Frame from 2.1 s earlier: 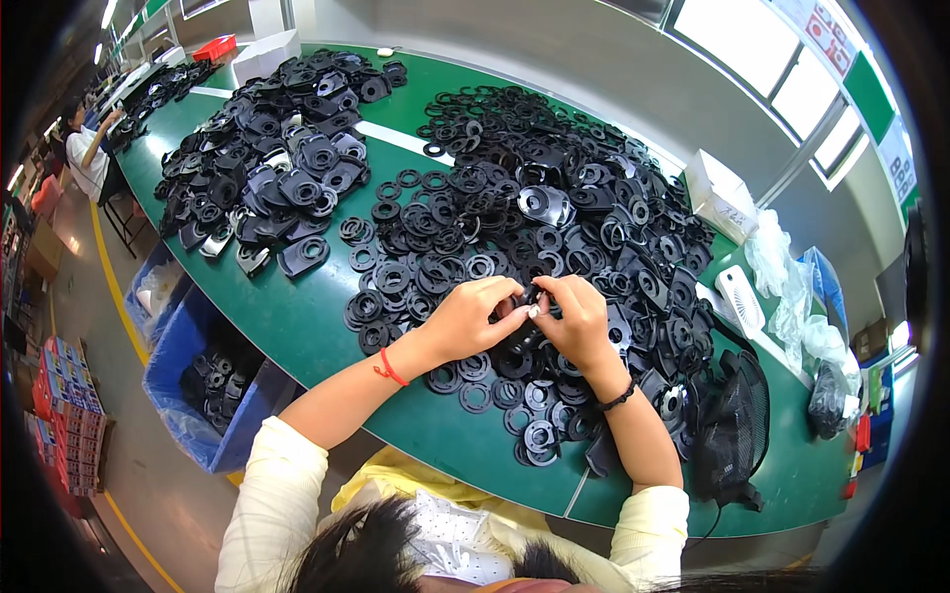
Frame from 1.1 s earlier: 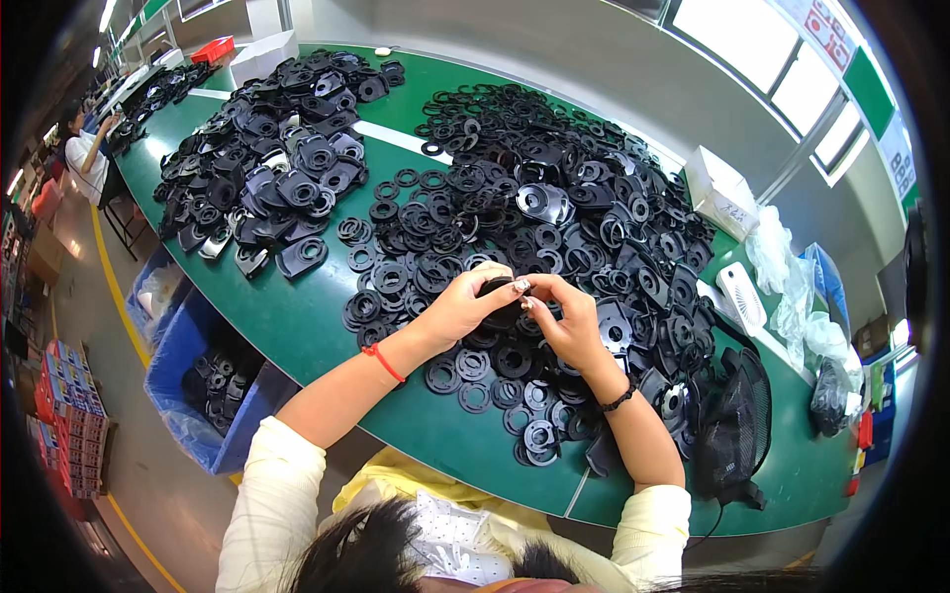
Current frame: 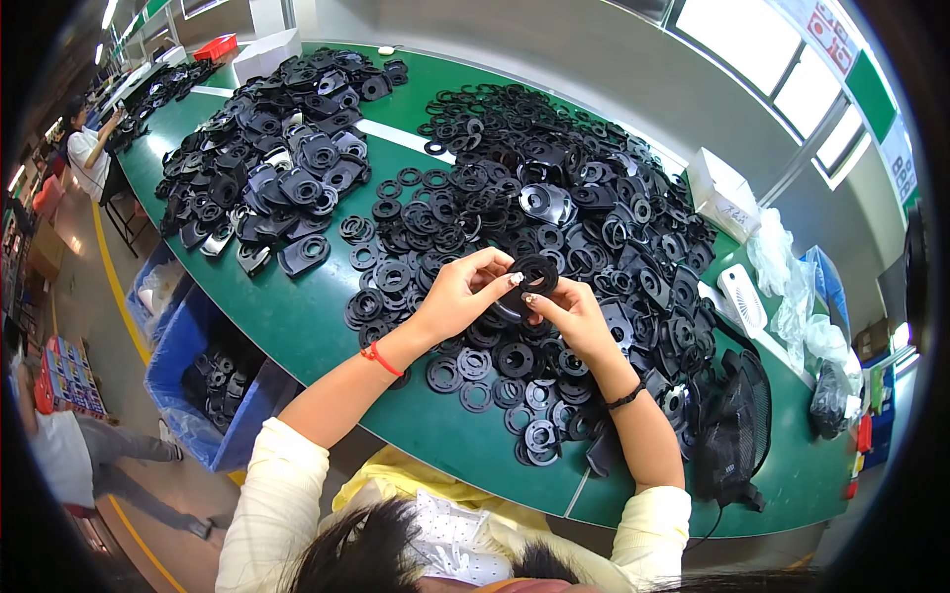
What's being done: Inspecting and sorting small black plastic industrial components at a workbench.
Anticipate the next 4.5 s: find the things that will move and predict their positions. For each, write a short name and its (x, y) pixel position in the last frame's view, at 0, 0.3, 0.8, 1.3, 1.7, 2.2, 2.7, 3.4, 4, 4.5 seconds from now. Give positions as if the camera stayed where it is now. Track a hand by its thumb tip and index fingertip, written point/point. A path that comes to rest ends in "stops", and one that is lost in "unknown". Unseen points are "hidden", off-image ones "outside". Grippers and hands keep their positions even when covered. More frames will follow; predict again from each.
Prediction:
black plastic plate with round hole: (525, 285) (527, 288) (527, 302) (492, 254) (341, 174) (333, 171) stops
black plastic ring: hidden hidden hidden hidden hidden hidden hidden hidden (440, 232) (473, 261)
left hand: (513, 279)/(514, 275) (517, 281)/(519, 275) (519, 289)/(516, 283) (475, 235)/(479, 242) (349, 177)/(332, 173) (379, 228)/(375, 215) (369, 228)/(367, 218) (377, 235)/(367, 206) (464, 238)/(445, 224) (491, 251)/(479, 260)
right hand: (528, 300)/(521, 293) (532, 299)/(524, 293) (530, 312)/(528, 303) (534, 296)/(529, 270) (532, 292)/(532, 270) (538, 301)/(538, 289) (557, 288)/(573, 248) (565, 279)/(571, 263) (567, 276)/(576, 279) (559, 295)/(568, 276)

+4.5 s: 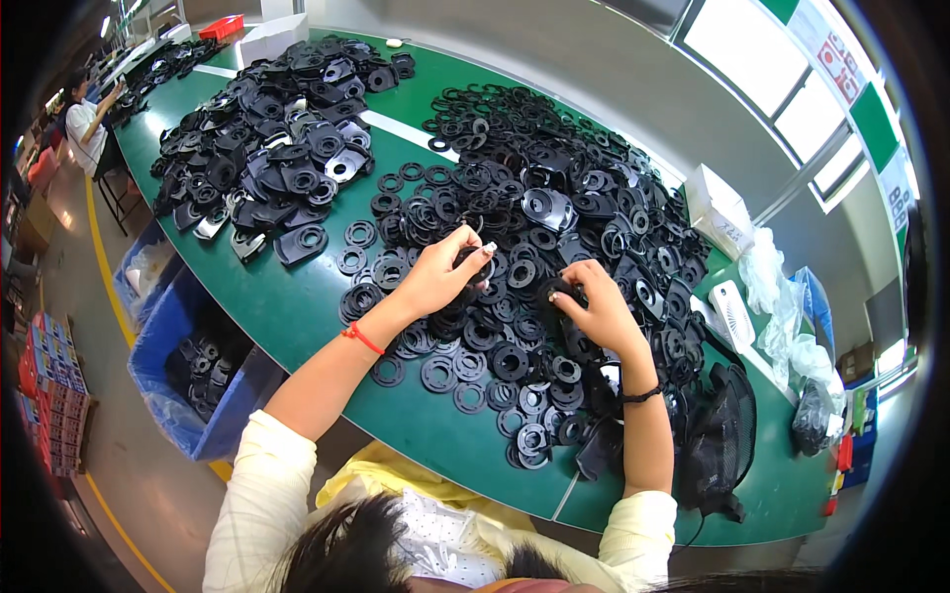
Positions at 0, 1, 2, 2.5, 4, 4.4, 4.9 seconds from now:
black plastic plate with round hole: (561, 296) (512, 269) (497, 270) (494, 298) (504, 330) (530, 264) (519, 298)
black plastic ring: (473, 261) (493, 260) (493, 258) (493, 279) (515, 322) (540, 273) hidden
left hand: (493, 252)/(479, 261) (502, 275)/(502, 229) (494, 255)/(490, 256) (499, 272)/(495, 267) (512, 301)/(507, 297) (509, 268)/(511, 262) (513, 296)/(519, 274)
right hand: (556, 301)/(566, 282) (554, 285)/(546, 272) (553, 281)/(548, 267) (554, 279)/(546, 274) (526, 302)/(527, 303) (561, 274)/(555, 275) (529, 300)/(522, 317)

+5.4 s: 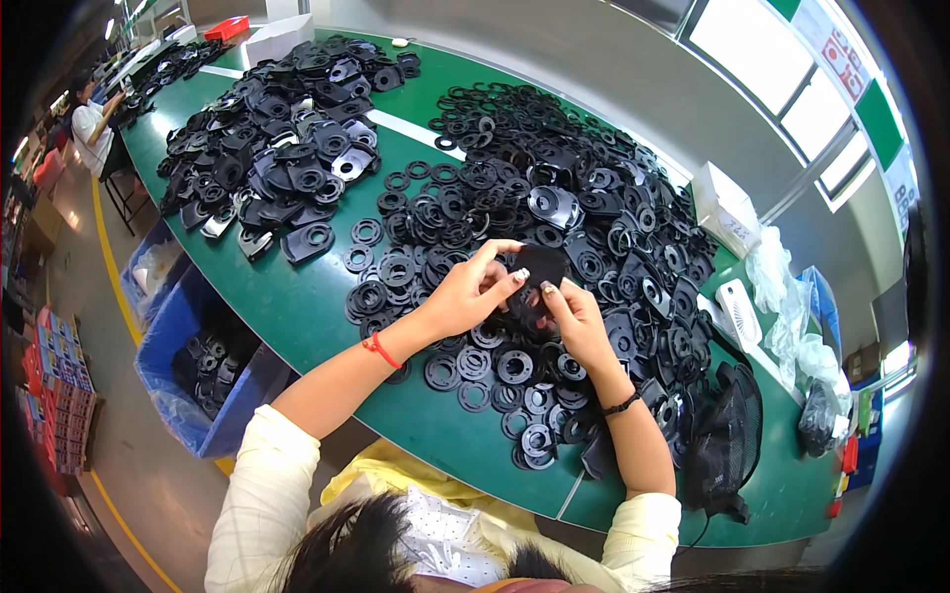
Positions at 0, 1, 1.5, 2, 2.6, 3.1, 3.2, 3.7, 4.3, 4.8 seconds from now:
black plastic plate with round hole: (534, 285) (542, 266) (318, 131) hidden hidden hidden hidden hidden hidden hidden
black plastic plate with round hole: hidden hidden (581, 255) (578, 258) (566, 244) (510, 280) (502, 271) (497, 262) (500, 270) (523, 297)
black plastic ring: hidden hidden hidden (413, 218) (454, 242) hidden hidden hidden hidden hidden
glossy black plastic ring: hidden hidden hidden hidden hidden hidden hidden hidden (556, 352) (556, 278)
left hand: (522, 279)/(521, 257) (509, 264)/(516, 276) (343, 164)/(319, 163) (418, 225)/(418, 204) (475, 244)/(476, 224) (511, 287)/(514, 261) (504, 271)/(501, 249) (496, 260)/(487, 246) (501, 270)/(500, 253) (518, 294)/(520, 281)
right hand: (543, 289)/(534, 305) (533, 301)/(527, 296) (572, 286)/(591, 253) (575, 288)/(590, 268) (572, 268)/(586, 249) (541, 299)/(542, 258) (543, 294)/(550, 274) (569, 308)/(567, 311) (551, 340)/(560, 331) (562, 282)/(557, 258)

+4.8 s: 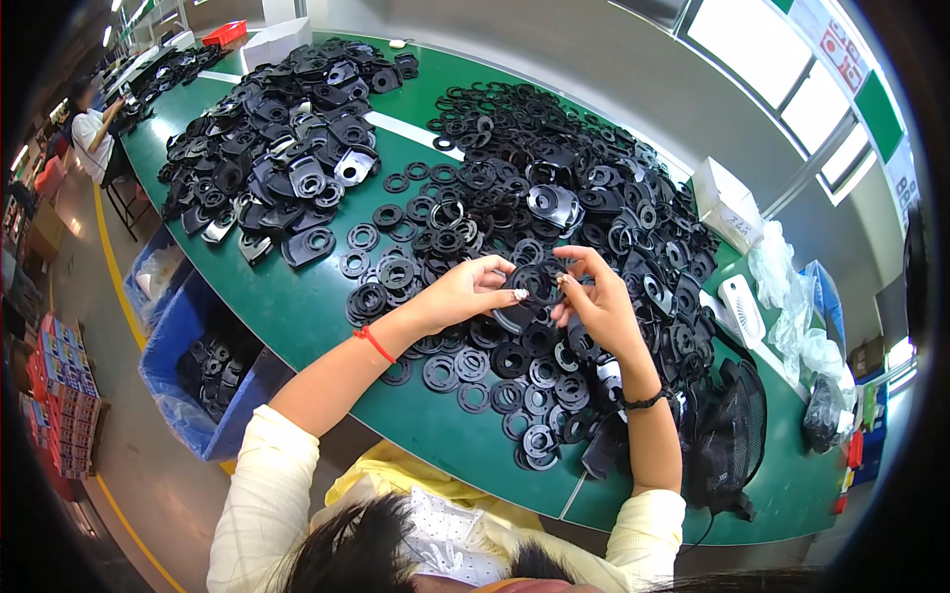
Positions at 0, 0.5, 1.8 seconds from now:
black plastic plate with round hole: (524, 296) (518, 295) (509, 324)
glossy black plastic ring: (557, 277) (541, 270) (522, 315)
right hand: (562, 280)/(557, 256) (544, 289)/(548, 251) (535, 290)/(541, 300)

